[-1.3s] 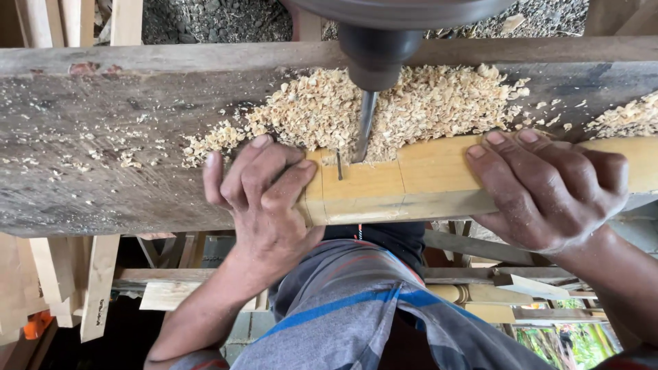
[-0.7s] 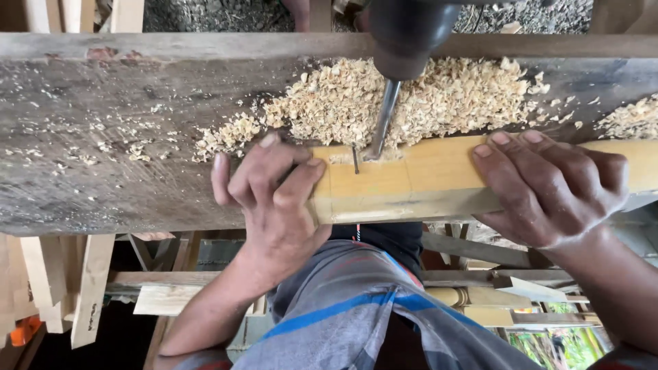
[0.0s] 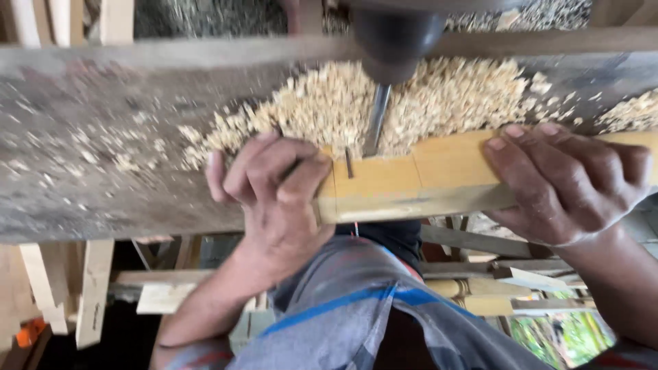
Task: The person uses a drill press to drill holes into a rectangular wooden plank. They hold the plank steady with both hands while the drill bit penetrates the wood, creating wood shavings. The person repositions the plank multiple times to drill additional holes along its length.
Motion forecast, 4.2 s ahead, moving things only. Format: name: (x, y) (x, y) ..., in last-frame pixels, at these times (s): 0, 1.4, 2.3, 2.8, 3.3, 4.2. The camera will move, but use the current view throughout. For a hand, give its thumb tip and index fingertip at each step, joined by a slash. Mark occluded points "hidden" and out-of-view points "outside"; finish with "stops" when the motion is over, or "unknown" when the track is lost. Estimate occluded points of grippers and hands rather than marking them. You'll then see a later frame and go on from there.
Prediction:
yellow wooden plank with slots: (463, 173) (479, 192) (433, 197) (480, 197) (436, 198) (461, 282)
left hand: (303, 173)/(323, 172) (314, 199)/(321, 188) (273, 186)/(279, 181) (319, 196)/(332, 183) (299, 226)/(267, 177) (279, 287)/(283, 275)
right hand: (475, 213)/(491, 144) (486, 227)/(510, 152) (442, 232)/(457, 156) (485, 225)/(505, 160) (461, 233)/(453, 159) (478, 287)/(496, 214)

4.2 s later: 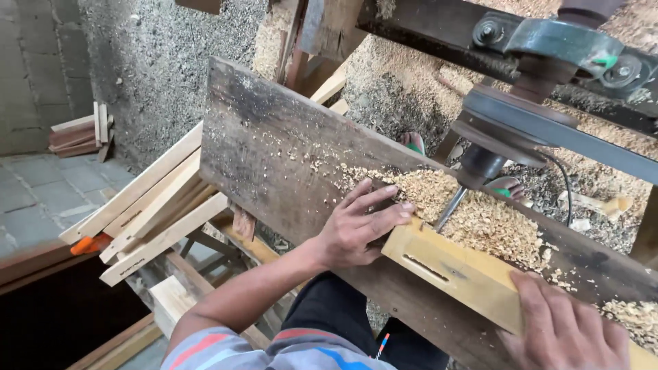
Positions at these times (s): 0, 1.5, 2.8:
yellow wooden plank with slots: (488, 288) (514, 288) (503, 273)
left hand: (389, 235)/(407, 217) (410, 227)/(430, 217) (398, 226)/(411, 205)
right hand: (494, 320)/(521, 271) (523, 315)/(538, 271) (520, 280)/(525, 255)

